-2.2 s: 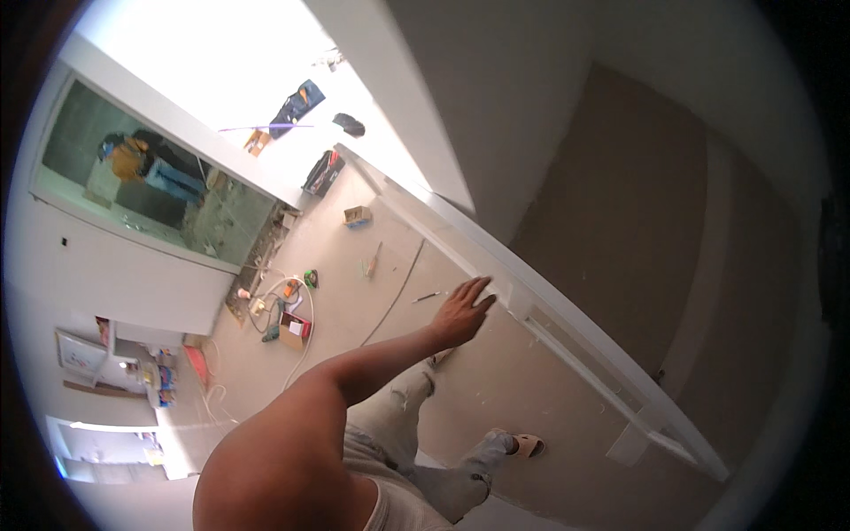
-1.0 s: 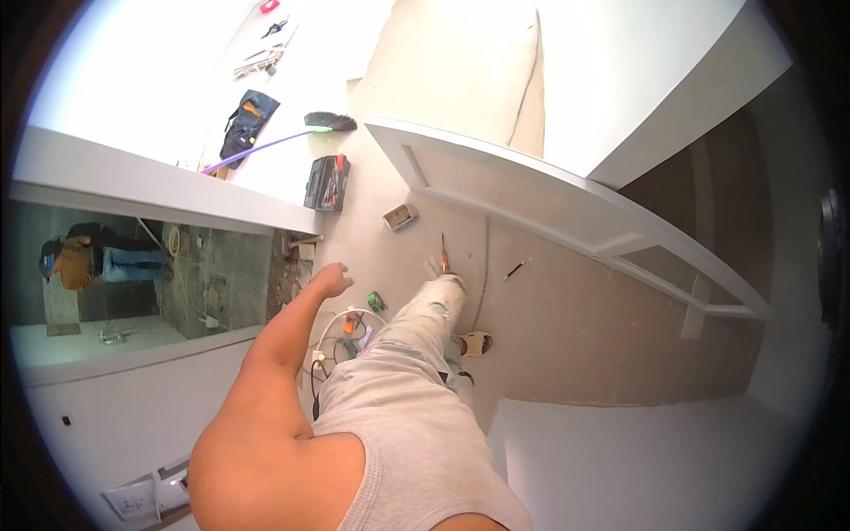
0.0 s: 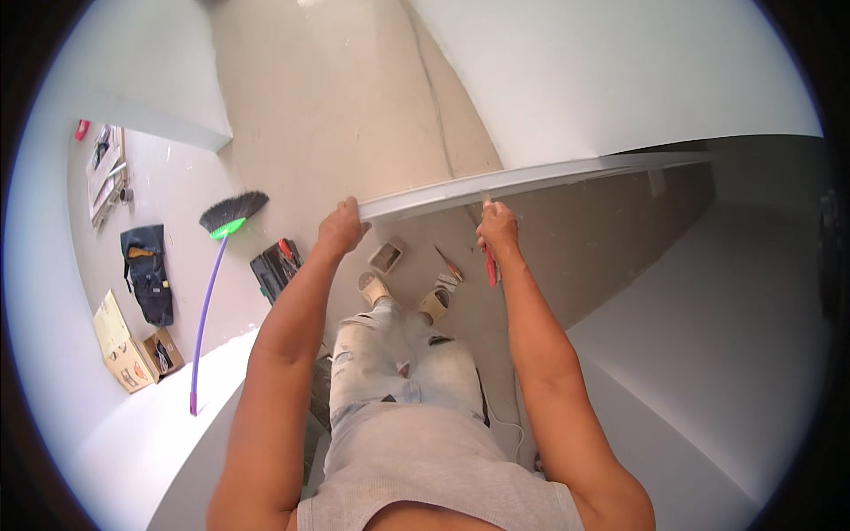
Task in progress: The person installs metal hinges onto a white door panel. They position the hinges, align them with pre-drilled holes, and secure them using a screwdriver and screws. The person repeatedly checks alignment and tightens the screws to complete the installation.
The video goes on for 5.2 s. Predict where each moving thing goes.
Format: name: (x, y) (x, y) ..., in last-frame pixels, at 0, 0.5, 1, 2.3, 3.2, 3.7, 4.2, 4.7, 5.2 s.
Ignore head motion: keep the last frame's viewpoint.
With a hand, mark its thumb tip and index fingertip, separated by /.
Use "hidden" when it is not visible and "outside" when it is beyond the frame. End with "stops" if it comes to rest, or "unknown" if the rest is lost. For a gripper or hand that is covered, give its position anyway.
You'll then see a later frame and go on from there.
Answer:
red utility knife: (490, 259) (482, 244) (483, 219) (469, 215) (466, 218) (463, 215) (467, 206) (462, 209) (464, 213)
left hand: (366, 228)/(351, 208) (373, 237)/(365, 223) (371, 240)/(365, 226) (366, 240)/(361, 225) stops
right hand: (488, 203)/(483, 217) (484, 211)/(482, 223) (486, 210)/(480, 225) (465, 212)/(463, 229) (464, 217)/(460, 231) (464, 215)/(460, 231) (464, 208)/(459, 224) (460, 209)/(457, 225) (463, 215)/(461, 231)

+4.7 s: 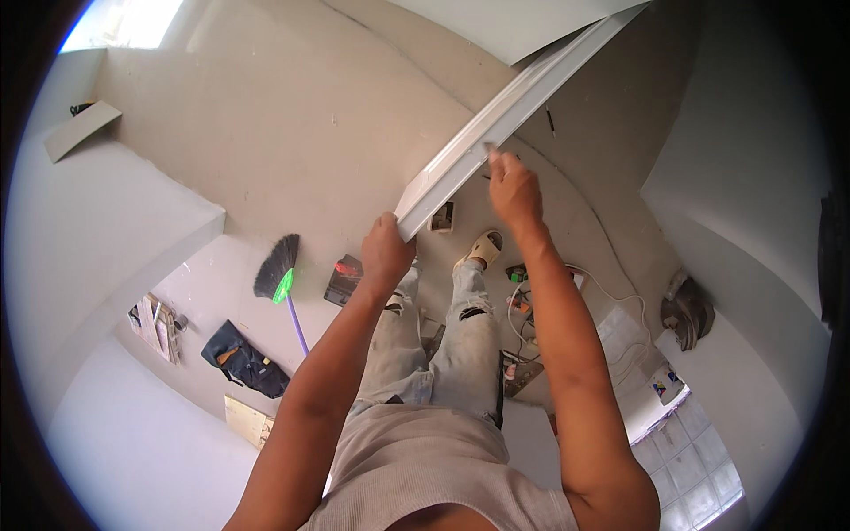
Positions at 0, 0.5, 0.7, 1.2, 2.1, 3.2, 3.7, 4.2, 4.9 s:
red utility knife: (493, 153) (495, 155) (496, 154) (512, 141) (496, 146) (530, 319) (540, 321) (542, 215) (559, 179)
left hand: (409, 234)/(395, 222) (411, 231)/(396, 221) (412, 232)/(396, 221) (409, 234)/(396, 222) (409, 232)/(395, 222) (424, 218)/(406, 186) (476, 150)/(497, 122) (404, 128)/(387, 119) (360, 160)/(335, 101)
right hand: (491, 156)/(497, 171) (497, 160)/(504, 175) (496, 158)/(503, 173) (504, 155)/(509, 163) (500, 154)/(512, 166) (517, 281)/(526, 281) (521, 295)/(518, 300) (525, 219)/(524, 218) (511, 196)/(518, 205)

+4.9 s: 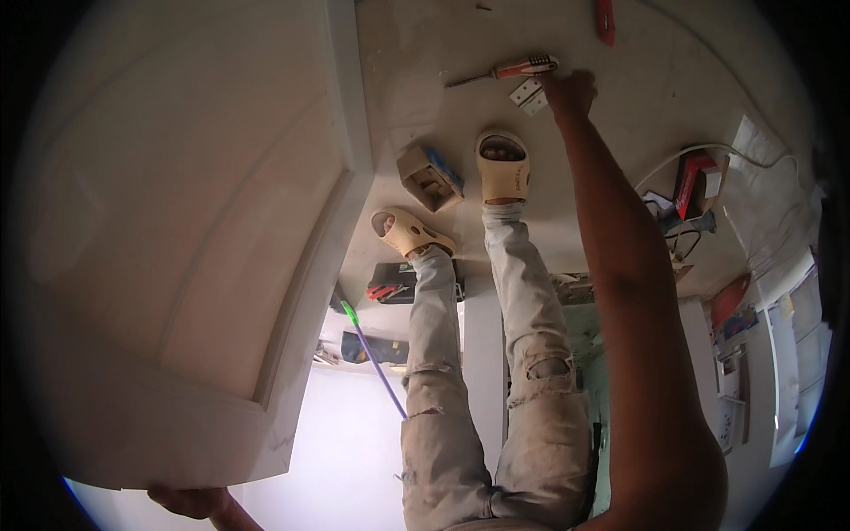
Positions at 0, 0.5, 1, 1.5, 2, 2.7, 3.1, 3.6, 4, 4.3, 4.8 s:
metal door hinge: (530, 96) (525, 100) (389, 473) outside outside outside outside outside outside outside outside
left hand: (189, 470)/(146, 462) (164, 471)/(152, 433) (188, 426)/(163, 388) (333, 509)/(321, 472) (321, 479)/(320, 458) (310, 479)/(314, 452) (268, 480)/(250, 456) (178, 414)/(184, 365) (177, 423)/(187, 372) (178, 432)/(189, 383) (180, 415)/(189, 358)
right hand: (537, 65)/(560, 69) (523, 102)/(536, 103) (489, 309)/(487, 258) (348, 523)/(328, 492) (329, 507)/(312, 480) (329, 508)/(317, 481) (237, 493)/(222, 458) (187, 440)/(174, 402) (174, 444)/(163, 400) (171, 448)/(164, 413) (169, 444)/(175, 412)

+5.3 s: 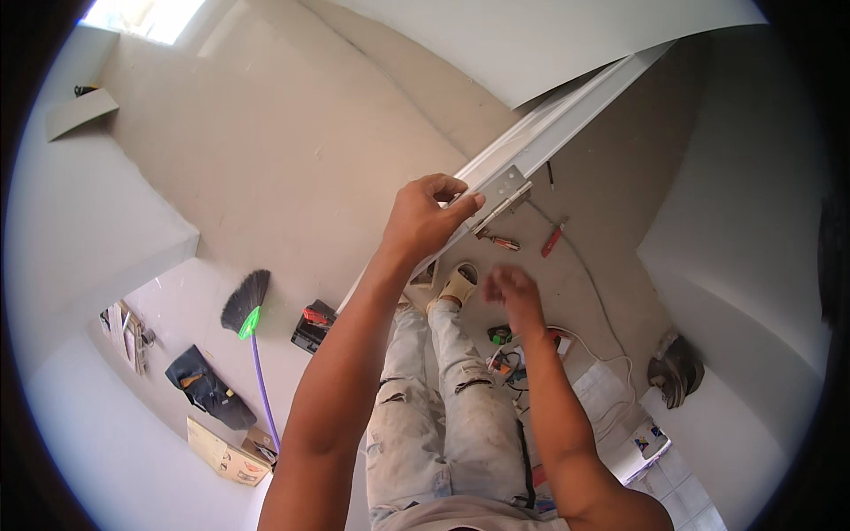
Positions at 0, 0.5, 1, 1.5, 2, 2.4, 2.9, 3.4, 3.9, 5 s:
metal door hinge: (497, 199) (483, 194) (197, 190) (159, 216) (442, 198) (430, 187) (421, 184) (443, 181) (489, 183) (477, 198)
orange-handled screwdriver: (499, 240) (499, 240) (500, 236) (516, 205) (571, 332) (630, 415) (662, 394) (702, 361) (759, 244) (623, 133)
small dark screw: hidden (511, 209) (511, 209) hidden hidden hidden hidden hidden hidden (532, 107)
left hand: (475, 200)/(458, 195) (457, 199)/(441, 190) (182, 224)/(160, 176) (163, 244)/(127, 204) (410, 208)/(387, 188) (404, 193)/(382, 181) (395, 185)/(376, 179) (440, 181)/(409, 175) (462, 184)/(411, 188) (568, 141)/(559, 134)
right hand: (500, 272)/(492, 273) (520, 337)/(523, 340) (492, 239)/(492, 234) (498, 210)/(504, 209) (553, 343)/(556, 340) (608, 420)/(606, 424) (593, 415)/(585, 423) (672, 373)/(675, 375) (719, 230)/(723, 222) (566, 128)/(560, 124)

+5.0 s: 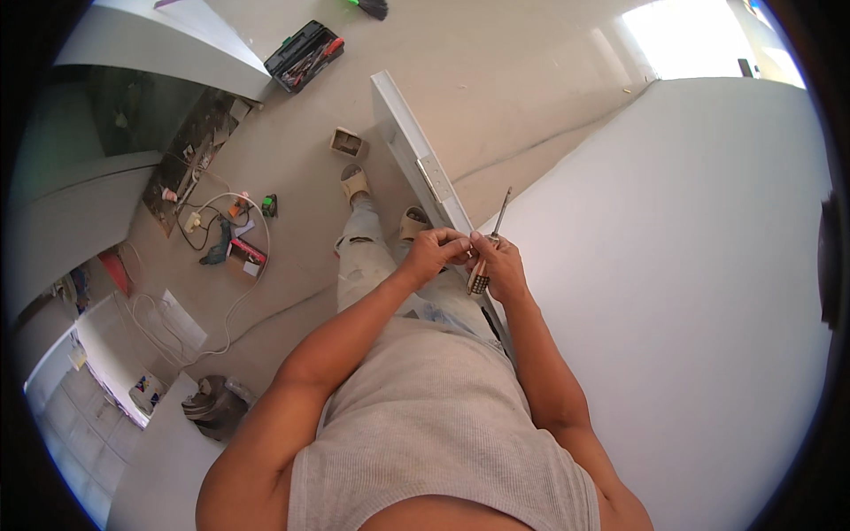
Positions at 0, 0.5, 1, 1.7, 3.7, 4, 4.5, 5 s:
metal door hinge: (434, 178) (434, 178) (434, 178) (434, 178) (419, 187) (424, 183) (427, 183) (432, 183)
orange-handled screwdriver: (489, 244) (486, 264) (490, 270) (491, 258) (509, 253) (508, 244) (511, 238) (497, 227)
small dark screw: (470, 248) (452, 224) (457, 235) (455, 219) (473, 201) (469, 196) (467, 193) (453, 193)
left hand: (464, 242)/(467, 240) (434, 213)/(442, 214) (447, 222)/(457, 227) (445, 208)/(454, 216) (431, 180)/(417, 182) (436, 176)/(422, 181) (442, 174)/(428, 182) (444, 174)/(432, 186)
right hand: (475, 237)/(474, 240) (493, 287)/(496, 261) (503, 295)/(507, 275) (509, 279)/(507, 270) (530, 274)/(525, 265) (529, 265)/(525, 255) (528, 258)/(528, 248) (513, 245)/(516, 234)

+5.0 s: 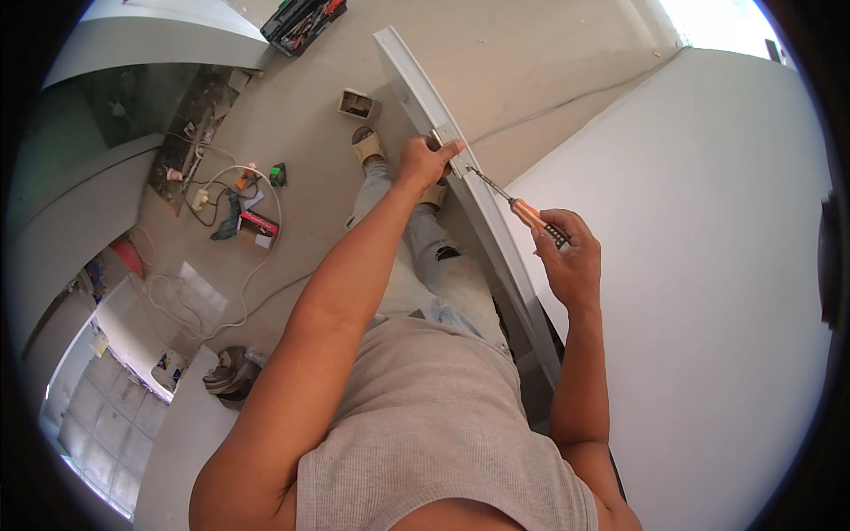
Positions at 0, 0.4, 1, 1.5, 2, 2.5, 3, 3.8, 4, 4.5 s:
orange-handled screwdriver: (522, 210) (513, 205) (510, 203) (506, 191) (494, 170) (495, 161) (495, 162) (497, 170) stops
left hand: (461, 142)/(448, 154) (463, 143)/(449, 155) (464, 143)/(450, 155) (465, 142)/(452, 152) (467, 145)/(448, 152) (466, 144)/(448, 153) (462, 142)/(440, 154) (468, 168)/(467, 162) stops
right hand: (540, 231)/(544, 218) (530, 227)/(534, 214) (527, 224)/(531, 210) (519, 201)/(523, 192) (510, 174)/(513, 165) (507, 161)/(518, 148) (506, 160)/(517, 150) (507, 176)/(520, 166) stops

